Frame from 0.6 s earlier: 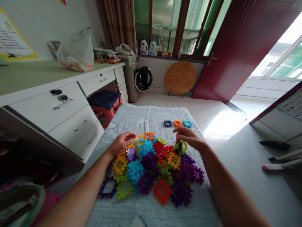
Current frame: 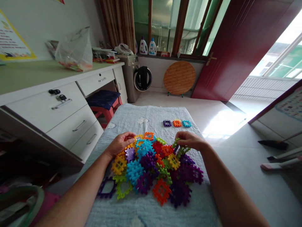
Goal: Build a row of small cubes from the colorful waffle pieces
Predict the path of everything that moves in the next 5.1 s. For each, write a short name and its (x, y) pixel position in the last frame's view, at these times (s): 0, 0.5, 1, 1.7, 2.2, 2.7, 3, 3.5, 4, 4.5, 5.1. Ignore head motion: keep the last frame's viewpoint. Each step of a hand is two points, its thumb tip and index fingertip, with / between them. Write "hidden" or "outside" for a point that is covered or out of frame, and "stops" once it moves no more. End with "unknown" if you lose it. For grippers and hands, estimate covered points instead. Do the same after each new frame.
small green waffle piece: (181, 149) (181, 134) (174, 138) (176, 137) (177, 137) (175, 141) (175, 139) (173, 134) (157, 120) stops
left hand: (135, 140)/(137, 136) (135, 140)/(137, 137) (135, 140)/(136, 137) (135, 140)/(137, 136) (135, 140)/(137, 137) (139, 143)/(140, 138) (142, 141)/(144, 135) (165, 162)/(163, 148) (159, 164)/(157, 158) (158, 165)/(163, 155) (159, 168)/(161, 158)
right hand: (177, 143)/(178, 142) (181, 130)/(179, 128) (174, 138)/(172, 134) (167, 146)/(158, 142) (180, 129)/(178, 129) (175, 136)/(174, 134) (176, 145)/(173, 134) (174, 140)/(170, 128) (159, 126)/(155, 119) stops

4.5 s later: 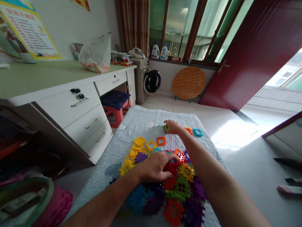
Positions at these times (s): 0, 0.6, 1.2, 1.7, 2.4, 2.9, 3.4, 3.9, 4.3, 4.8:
small orange frame piece: (161, 141) (161, 141) (161, 141) (161, 141) (161, 141) (166, 141) (169, 154) stops
left hand: (172, 177)/(178, 166) (173, 179)/(174, 169) (170, 175)/(175, 167) (163, 150)/(164, 145) (167, 149)/(168, 148) (169, 146)/(166, 142) (170, 151)/(170, 148) (147, 147)/(148, 144) stops
right hand: (167, 133)/(163, 123) (168, 133)/(164, 125) (173, 145)/(168, 139) (173, 168)/(168, 154) (194, 156)/(188, 153) (181, 179)/(174, 152) (180, 163)/(178, 160) (177, 162)/(178, 153) (175, 170)/(170, 154) (182, 178)/(176, 160)

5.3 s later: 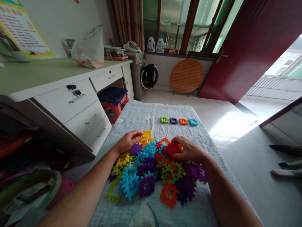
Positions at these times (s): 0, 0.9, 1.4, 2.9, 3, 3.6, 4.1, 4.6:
small red waffle piece: hidden hidden (175, 141) (176, 139) (176, 139) (173, 135) (154, 120) (154, 120)
right hand: (175, 156)/(172, 146) (176, 156)/(170, 152) (180, 135)/(178, 133) (177, 144)/(173, 133) (177, 144)/(173, 133) (173, 141)/(168, 129) (154, 124)/(153, 114) (154, 124)/(153, 114)

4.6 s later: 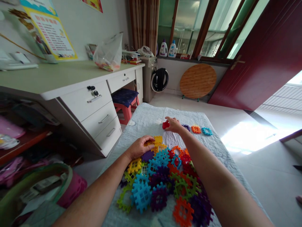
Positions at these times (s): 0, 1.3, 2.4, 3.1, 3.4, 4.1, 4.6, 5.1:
small orange waffle piece: (187, 153) (187, 153) (187, 153) (187, 153) (190, 151) (201, 147) (203, 150) (206, 155)
right hand: (165, 130)/(164, 120) (171, 125)/(171, 117) (175, 131)/(172, 122) (194, 147)/(189, 142) (188, 154)/(187, 144) (196, 147)/(196, 146) (184, 152)/(183, 147) (184, 151)/(181, 150)

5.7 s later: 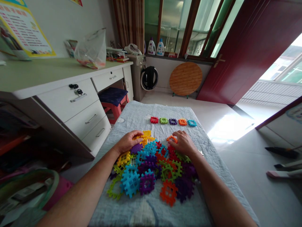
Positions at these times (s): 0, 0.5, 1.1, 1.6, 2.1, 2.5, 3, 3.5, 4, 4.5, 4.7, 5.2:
small orange frame piece: (172, 140) (185, 130) (184, 137) (183, 137) (183, 138) (184, 123) stops
small orange waffle piece: (185, 139) (185, 139) (183, 139) (183, 139) (182, 138) (184, 124) (182, 121) (182, 122) hidden hidden hidden hidden
right hand: (170, 142)/(172, 138) (182, 133)/(183, 125) (182, 139)/(183, 132) (180, 141)/(182, 131) (182, 141)/(183, 131) (185, 128)/(183, 118) (184, 124)/(180, 115) (183, 123)/(182, 112) (183, 145)/(178, 136) (180, 143)/(178, 137) (180, 146)/(180, 139) (179, 142)/(176, 137)

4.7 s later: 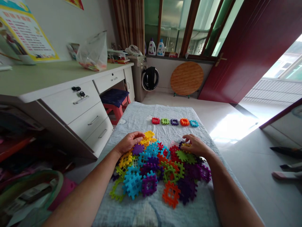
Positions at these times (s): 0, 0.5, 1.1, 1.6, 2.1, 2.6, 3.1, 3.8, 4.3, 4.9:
small yellow waffle piece: (149, 134) (149, 134) (149, 134) (148, 139) (138, 135) (136, 132) (136, 134) (140, 135) (140, 129) (146, 120)
left hand: (143, 138)/(145, 137) (144, 140)/(145, 135) (149, 140)/(149, 132) (149, 143)/(154, 137) (139, 134)/(141, 130) (138, 137)/(138, 129) (139, 136)/(136, 132) (143, 139)/(140, 133) (142, 133)/(140, 127) (146, 124)/(148, 119)
right hand: (182, 147)/(182, 139) (180, 143)/(178, 137) stops

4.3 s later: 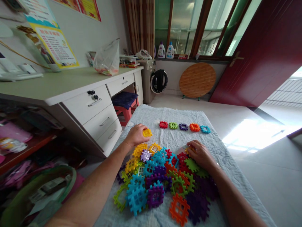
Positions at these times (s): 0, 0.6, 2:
small yellow waffle piece: (147, 132) (154, 123) (155, 123)
left hand: (149, 138)/(148, 130) (154, 128)/(156, 122) (152, 128)/(157, 121)

